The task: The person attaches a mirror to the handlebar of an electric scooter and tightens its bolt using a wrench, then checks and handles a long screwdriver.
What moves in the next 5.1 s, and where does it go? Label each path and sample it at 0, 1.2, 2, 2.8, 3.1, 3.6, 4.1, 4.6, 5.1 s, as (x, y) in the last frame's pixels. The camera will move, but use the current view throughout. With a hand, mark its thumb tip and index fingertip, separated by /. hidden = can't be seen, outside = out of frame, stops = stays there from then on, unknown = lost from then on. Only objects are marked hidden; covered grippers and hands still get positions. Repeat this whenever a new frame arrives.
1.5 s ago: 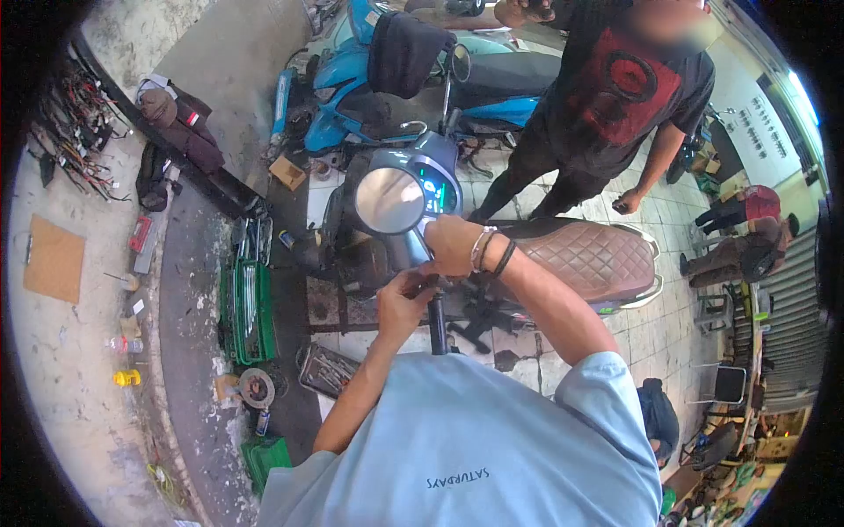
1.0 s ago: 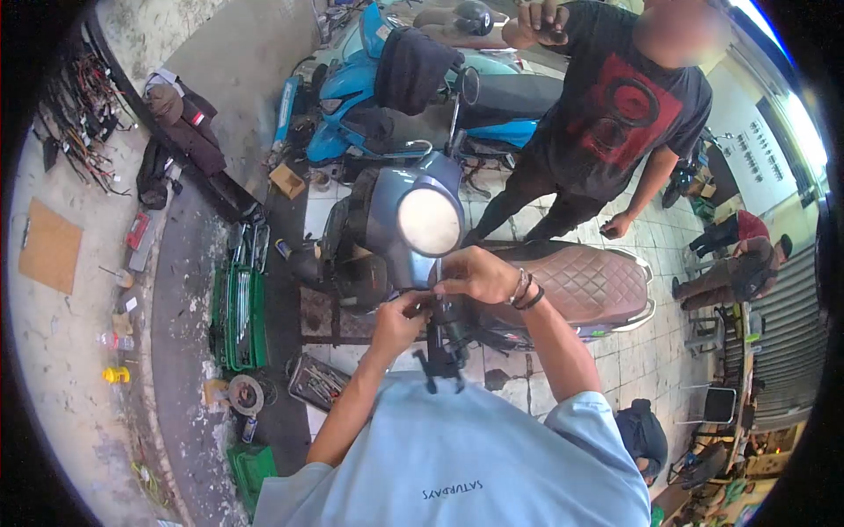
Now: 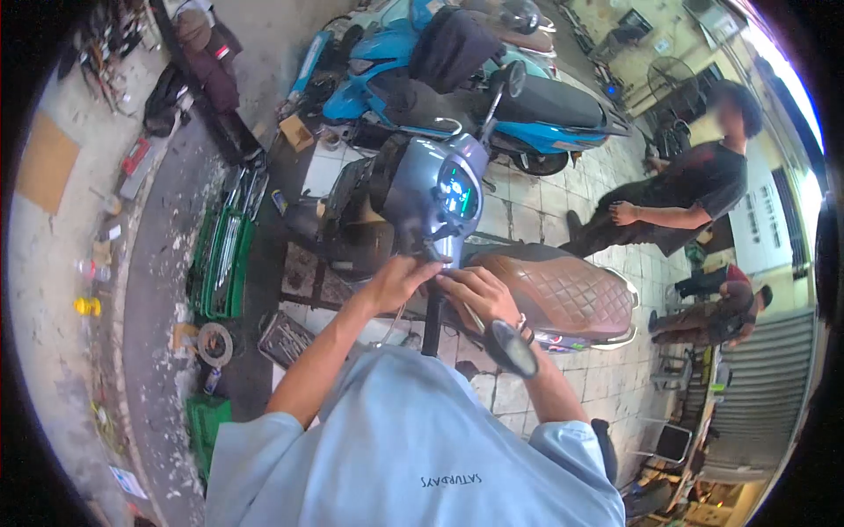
round rear-view mirror: (510, 348) (438, 230) (501, 206) (523, 221) (527, 226) (536, 242) (524, 342) (474, 347) (449, 345)
black phone holder: (425, 227) hidden (438, 342) (414, 310) (409, 303) (415, 297) (436, 237) (489, 243) (493, 255)
left hand: (434, 261)/(441, 258) (429, 284)/(437, 270) (435, 289)/(436, 269) (439, 313)/(434, 286) (435, 312)/(430, 289) (434, 303)/(429, 284) (434, 268)/(433, 259) (441, 262)/(444, 254) (457, 326)/(457, 284)
right hand: (455, 296)/(444, 275) (445, 274)/(462, 272) (443, 276)/(444, 278) (447, 273)/(446, 274) (444, 279)/(446, 273) (445, 289)/(443, 270) (439, 284)/(453, 279) (435, 277)/(452, 280) (448, 285)/(461, 286)

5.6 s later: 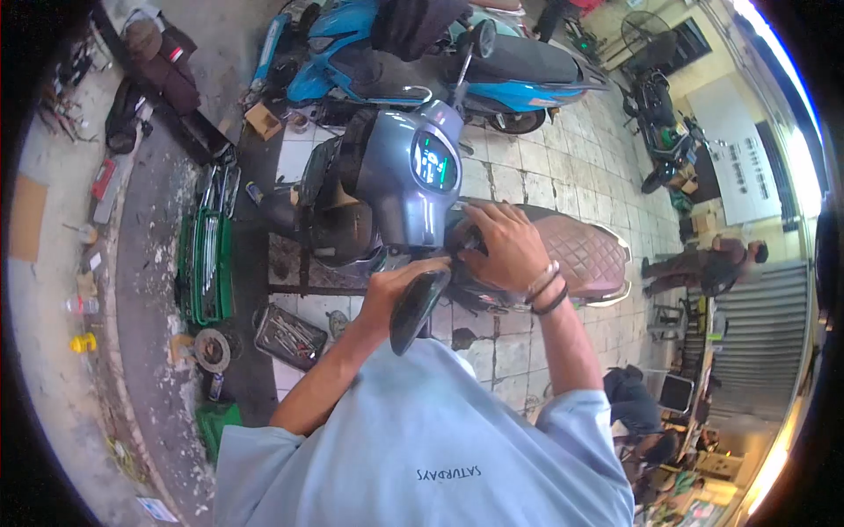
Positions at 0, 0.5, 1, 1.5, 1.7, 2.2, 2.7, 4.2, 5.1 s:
round rear-view mirror: (415, 311) (516, 207) (377, 222) (493, 331) (419, 291) (499, 325) (427, 212) (402, 298) (435, 184)
black phone holder: (468, 235) (400, 292) (409, 221) (451, 230) (465, 233) (414, 217) (456, 294) (476, 249) (449, 332)
left hand: (435, 290)/(445, 265) (451, 250)/(454, 240) (336, 181)/(356, 174) (386, 290)/(391, 283) (397, 323)/(403, 315) (362, 343)/(362, 344) (333, 348)/(337, 344) (341, 329)/(344, 321) (318, 327)/(321, 319)
right hand: (471, 234)/(477, 206) (436, 349)/(430, 304) (383, 283)/(380, 248) (425, 227)/(428, 220) (483, 236)/(485, 220) (440, 238)/(449, 212) (478, 300)/(477, 277) (434, 359)/(421, 347) (443, 255)/(428, 171)

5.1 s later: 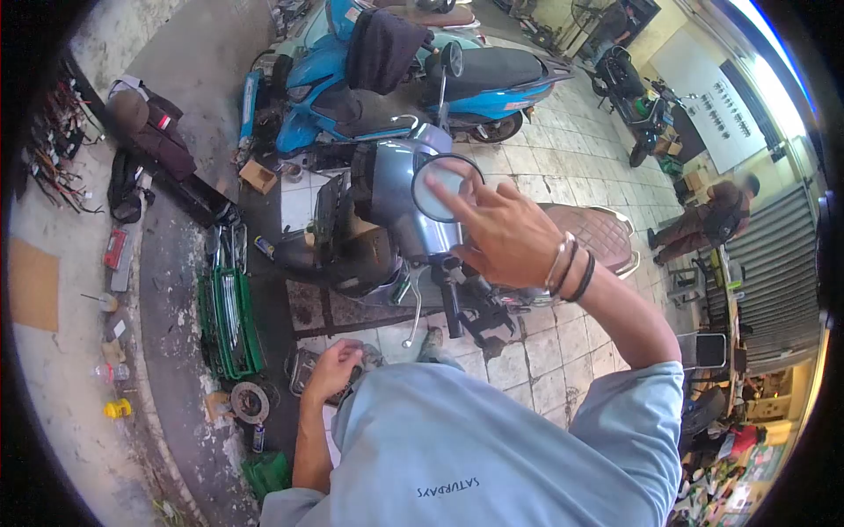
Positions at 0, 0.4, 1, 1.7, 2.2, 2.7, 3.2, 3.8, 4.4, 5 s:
round rear-view mirror: (446, 188) (501, 197) (435, 289) (477, 180) (452, 285) (523, 306) (478, 175) (483, 177) (510, 219) (512, 233)
black phone holder: (484, 310) (433, 304) (445, 310) (462, 319) (496, 227) (435, 228) (458, 316) (455, 311) (411, 281) (399, 268)
left hand: (358, 349)/(359, 342) (366, 355)/(364, 346) (378, 342)/(379, 334) (415, 333)/(414, 349) (412, 338)/(410, 349) (413, 338)/(410, 350) (412, 341)/(410, 350) (412, 338)/(410, 348) (414, 339)/(411, 350) (415, 278)/(409, 252)
right hand: (464, 247)/(438, 179) (498, 212)/(503, 189) (469, 295)/(438, 186) (489, 209)/(476, 193) (479, 318)/(451, 254) (522, 233)/(545, 220) (447, 229)/(455, 187) (452, 248)/(451, 186) (484, 242)/(515, 205) (508, 244)/(510, 216)

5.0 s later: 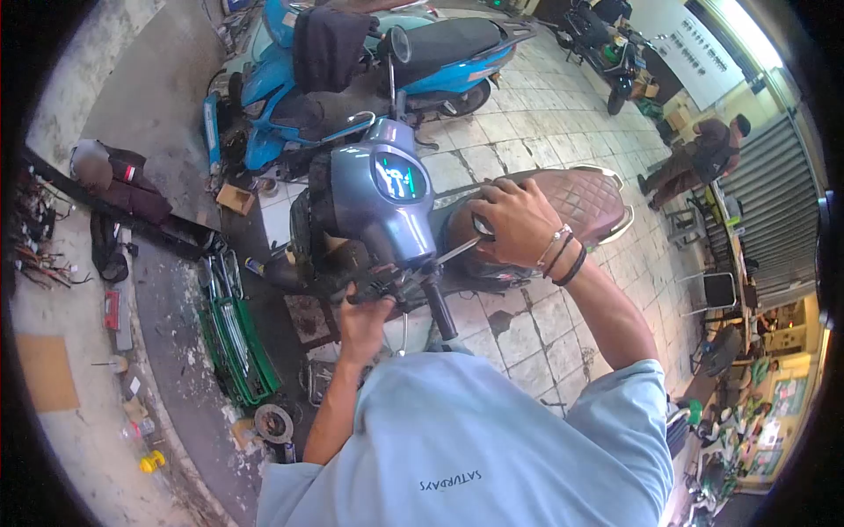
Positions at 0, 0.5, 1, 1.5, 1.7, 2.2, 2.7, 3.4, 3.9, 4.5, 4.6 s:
round rear-view mirror: (488, 224) (503, 218) (464, 190) (488, 225) (497, 225) (505, 225) (511, 260) stops
black phone holder: (374, 286) (366, 283) (388, 298) (360, 269) (364, 277) (367, 271) (360, 257) (337, 284) (346, 282) (357, 280) (375, 271)
left hand: (392, 294)/(382, 266) (400, 270)/(402, 265) (423, 290)/(420, 281) (392, 256)/(391, 254) (394, 258)/(392, 260) (389, 244)/(381, 246) (383, 247)/(376, 250) (334, 267)/(338, 289) (283, 286)/(292, 293) (358, 267)/(339, 273) (375, 254)/(371, 278)
right hand: (485, 240)/(482, 208) (571, 211)/(556, 199) (458, 212)/(452, 214) (480, 247)/(457, 222) (519, 168)/(475, 172) (516, 181)/(502, 207) (502, 212)/(476, 225) (396, 296)/(399, 302) (400, 299)/(404, 301) (410, 287)/(411, 289) (413, 285)/(415, 287)

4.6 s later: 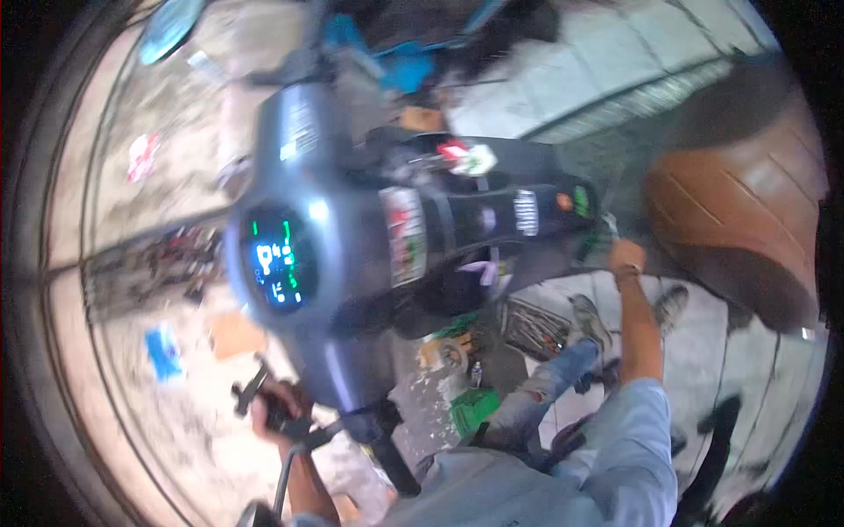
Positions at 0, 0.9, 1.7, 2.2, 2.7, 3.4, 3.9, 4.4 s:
black phone holder: (272, 403) (256, 389) (265, 387) (269, 389) (265, 377) (229, 369) (247, 357) (229, 339)
silver wrench: (613, 232) (602, 316) (311, 417) (291, 395) (305, 397) (312, 421) (319, 424) (311, 421)
left hand: (248, 399)/(284, 401) (259, 392)/(292, 393) (269, 393)/(299, 385) (281, 395)/(300, 379) (276, 379)/(283, 383) (231, 405)/(237, 348) (219, 342)/(248, 328) (200, 311)/(232, 306)
right hand: (615, 247)/(619, 249) (615, 335)/(609, 337) (327, 422)/(327, 409) (292, 377)/(307, 371) (306, 408)/(318, 382) (298, 427)/(329, 423) (297, 431)/(342, 426) (297, 431)/(335, 432)

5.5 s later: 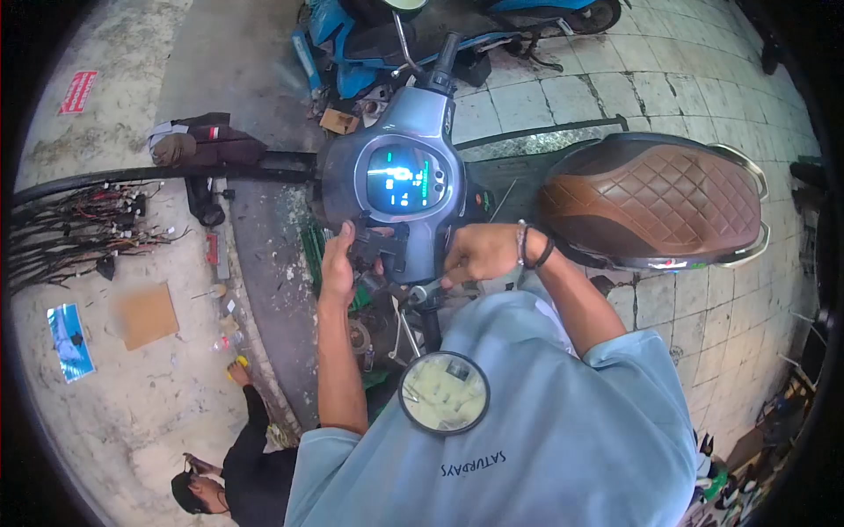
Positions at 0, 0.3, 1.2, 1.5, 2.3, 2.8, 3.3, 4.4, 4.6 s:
black phone holder: (377, 246) (378, 251) (378, 251) (377, 245) (385, 245) (375, 229) stops
silver wrench: (443, 283) (440, 284) (436, 286) (438, 285) (440, 290) (415, 288) (417, 286) (428, 298) (429, 298)
left hand: (343, 217)/(384, 230) (352, 220)/(386, 232) (348, 217)/(381, 230) (346, 214)/(379, 224) (346, 220)/(370, 233) (350, 200)/(371, 215) (344, 207)/(360, 222) (341, 208)/(361, 207) (330, 222)/(334, 203)
right hand: (446, 281)/(458, 280) (441, 288)/(450, 286) (437, 286)/(449, 292) (439, 288)/(449, 294) (428, 298)/(456, 285) (406, 294)/(431, 287) (408, 294)/(438, 283) (422, 305)/(444, 299) (426, 306)/(448, 302)

